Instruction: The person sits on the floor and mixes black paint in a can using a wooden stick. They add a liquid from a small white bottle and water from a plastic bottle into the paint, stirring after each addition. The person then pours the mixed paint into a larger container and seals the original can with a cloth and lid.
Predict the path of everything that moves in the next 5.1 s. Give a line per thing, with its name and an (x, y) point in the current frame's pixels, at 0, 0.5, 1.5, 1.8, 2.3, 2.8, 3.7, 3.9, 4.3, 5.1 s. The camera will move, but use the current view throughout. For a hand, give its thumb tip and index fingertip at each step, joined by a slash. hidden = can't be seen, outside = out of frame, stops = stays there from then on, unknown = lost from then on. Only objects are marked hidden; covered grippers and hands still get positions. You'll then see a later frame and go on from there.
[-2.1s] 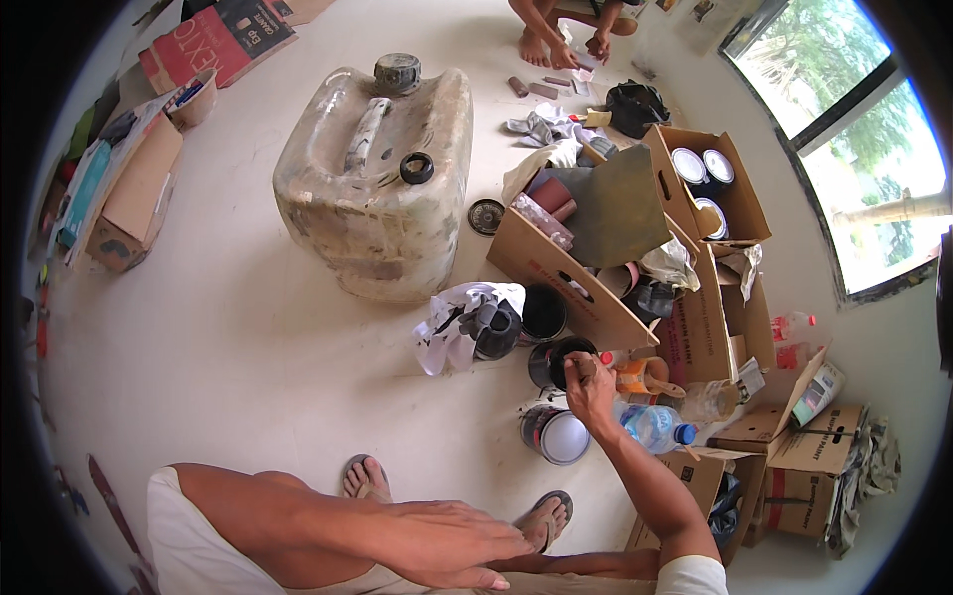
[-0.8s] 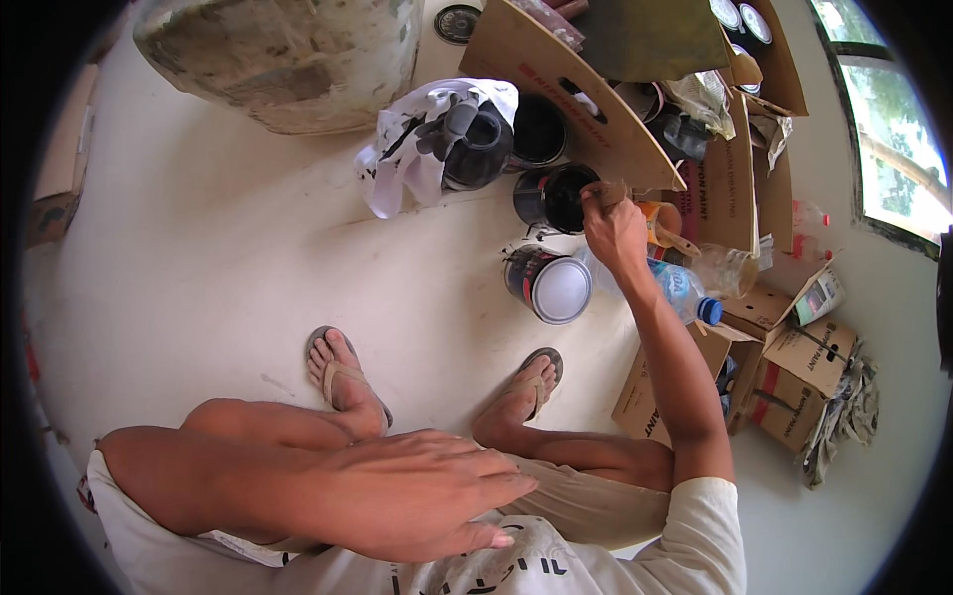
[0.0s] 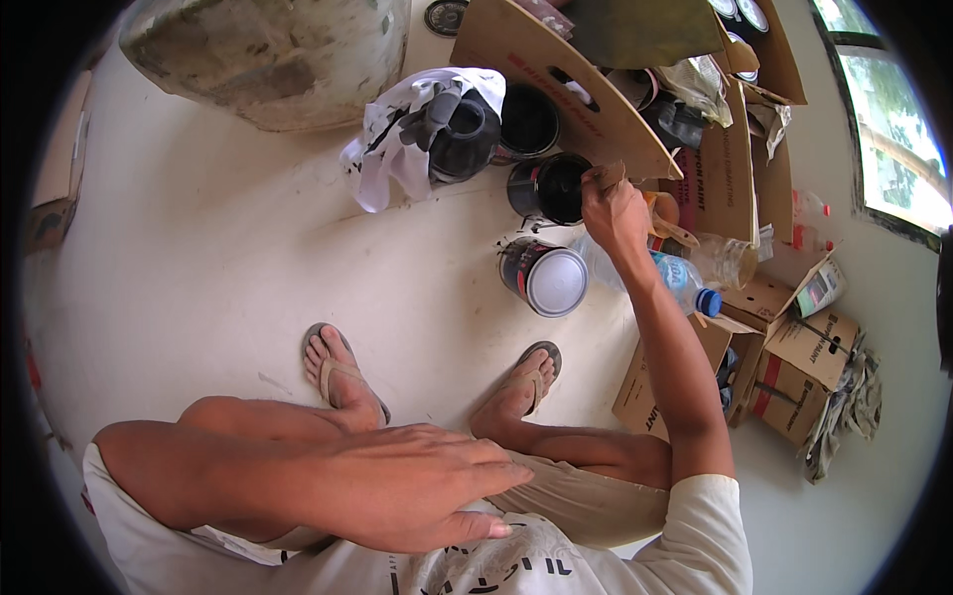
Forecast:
open can of black paint: (549, 189) (549, 189) (549, 189) (549, 189) (549, 189) (549, 189) (549, 189) (549, 189) (552, 187) (591, 212)
wooden stirring stick: (606, 177) (620, 173) (615, 182) (603, 180) (606, 180) (595, 193) (628, 200) outside stops
left hand: (498, 531)/(516, 472) (498, 528)/(519, 471) (499, 525)/(519, 470) (499, 524)/(519, 470) (500, 524)/(518, 468) (502, 526)/(520, 471) (503, 527)/(522, 471) (501, 527)/(521, 471) (504, 524)/(520, 469) (526, 308)/(510, 222)
right hand: (586, 176)/(587, 173) (590, 173)/(589, 169) (590, 182)/(594, 185) (578, 175)/(578, 177) (590, 176)/(593, 176) (581, 173)/(582, 171) (601, 168)/(608, 167) (586, 206)/(634, 193) (527, 209)/(593, 160) (587, 261)/(649, 140)

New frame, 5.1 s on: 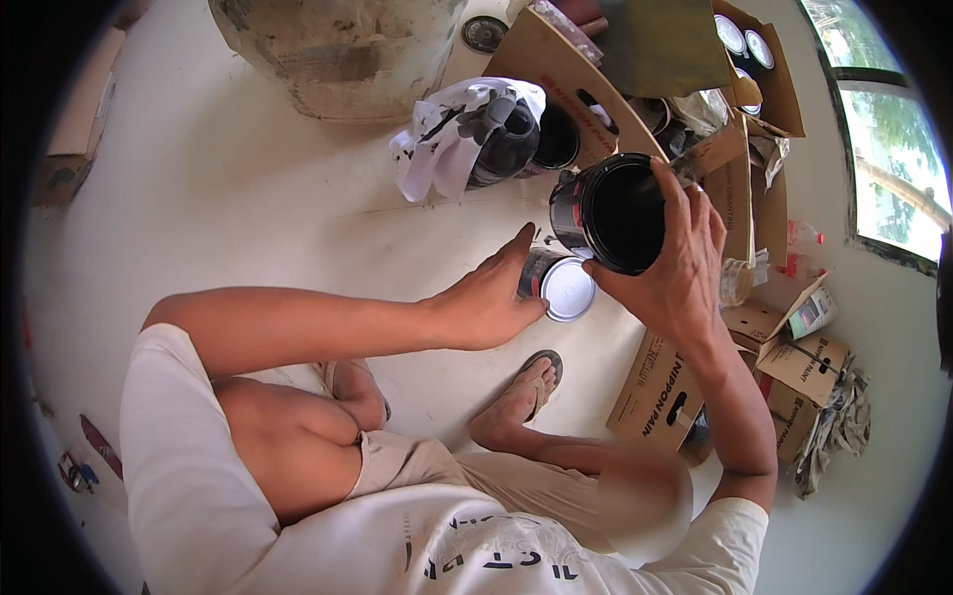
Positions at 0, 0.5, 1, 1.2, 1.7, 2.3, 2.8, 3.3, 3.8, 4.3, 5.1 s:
open can of black paint: (614, 213) (596, 172) (581, 145) (575, 141) (566, 138) (562, 137) (561, 135) (550, 132) (545, 132) (536, 133) (569, 179)
left hand: (544, 303)/(531, 225) (569, 282)/(577, 191) (585, 268)/(590, 181) (588, 274)/(599, 192) (584, 271)/(606, 200) (591, 270)/(610, 213) (603, 273)/(616, 229) (604, 275)/(618, 241) (605, 276)/(621, 247) (607, 275)/(621, 249) (555, 259)/(562, 191)
right hand: (602, 262)/(662, 158) (611, 244)/(629, 93) (610, 213)/(617, 75) (604, 202)/(615, 74) (610, 200)/(612, 71) (611, 201)/(609, 70) (617, 203)/(613, 68) (617, 201)/(613, 65) (619, 203)/(615, 70) (620, 198)/(613, 69) (605, 227)/(659, 121)

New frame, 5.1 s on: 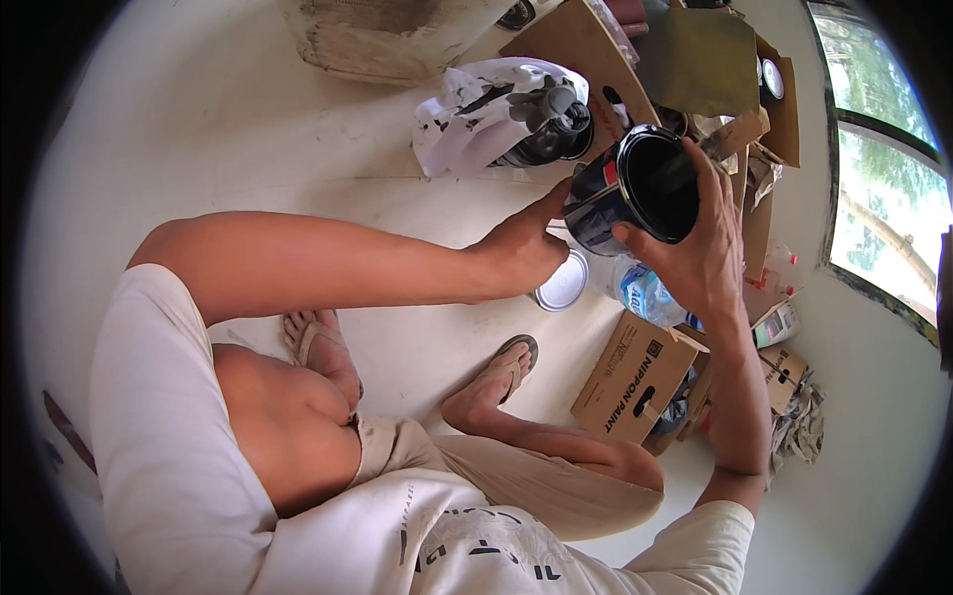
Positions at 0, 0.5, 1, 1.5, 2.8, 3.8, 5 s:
open can of black paint: (633, 190) (599, 196) (585, 192) (606, 191) stops
paint-stained white cloth: (488, 113) (488, 113) (489, 111) (539, 80) (555, 142) (554, 142) (532, 159)
left hand: (564, 252)/(574, 184) (510, 114)/(540, 82) (482, 87)/(478, 91) (561, 56)/(561, 45) (583, 153)/(613, 100) (568, 167)/(583, 94) (533, 148)/(522, 137)
right hand: (623, 230)/(691, 141) (557, 217)/(621, 176) (549, 219)/(612, 175) (618, 233)/(618, 215) (626, 182)/(637, 149) (588, 143)/(577, 153) (538, 212)/(560, 152)

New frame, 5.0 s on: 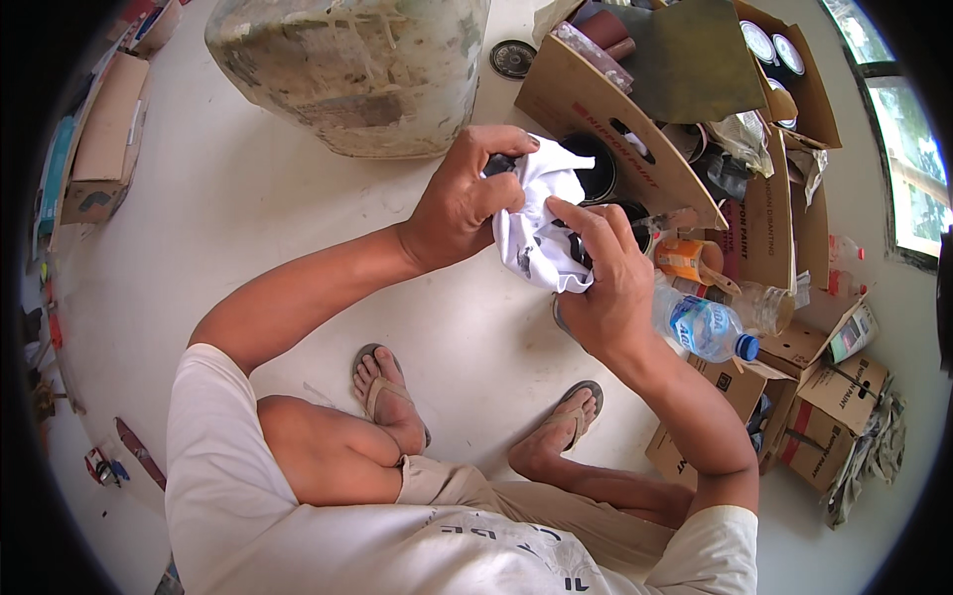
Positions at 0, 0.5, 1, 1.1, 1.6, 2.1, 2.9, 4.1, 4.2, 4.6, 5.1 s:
paint-stained white cloth: (539, 216) (519, 215) (543, 276) (548, 285) (512, 213) (520, 185) (512, 237) (513, 262) stops
plastic bottle of black paint: (538, 192) (538, 192) (538, 192) (538, 192) hidden hidden (518, 239) hidden hidden hidden hidden
black ring cap: outside outside outside outside outside outside outside (551, 181) (551, 179) (559, 171) (547, 171)
left hand: (531, 207)/(511, 201) (499, 236)/(475, 235) (511, 339)/(517, 189) (533, 340)/(547, 167) (510, 130)/(525, 143) (516, 195)/(465, 106) (573, 192)/(554, 183) (576, 197)/(577, 147) (582, 201)/(578, 149) (569, 215)/(572, 150) (562, 206)/(565, 151)
right hand: (553, 267)/(554, 206) (543, 290)/(550, 220) (604, 243)/(607, 199) (590, 269)/(590, 221) (575, 249)/(582, 251) (575, 134)/(567, 149) outside (586, 203)/(548, 174) (585, 201)/(548, 174) (570, 201)/(559, 159) (542, 191)/(552, 160)

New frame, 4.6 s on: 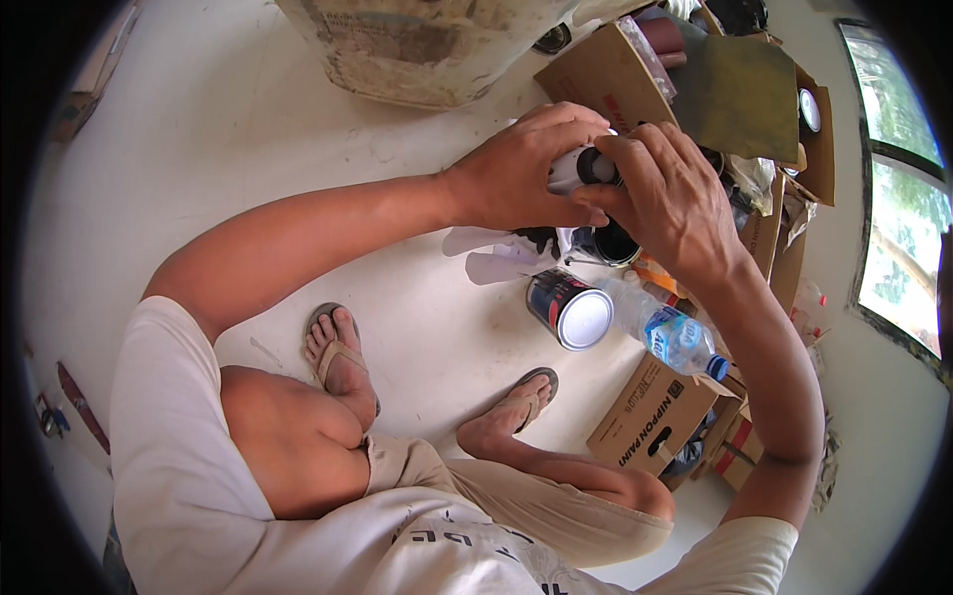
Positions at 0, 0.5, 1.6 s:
paint-stained white cloth: (517, 238) (517, 242) (497, 184)
left hand: (589, 210)/(613, 147) (583, 199)/(606, 146) (275, 496)/(253, 457)
right hand: (602, 199)/(608, 155) (578, 182)/(601, 154) (533, 192)/(535, 169)

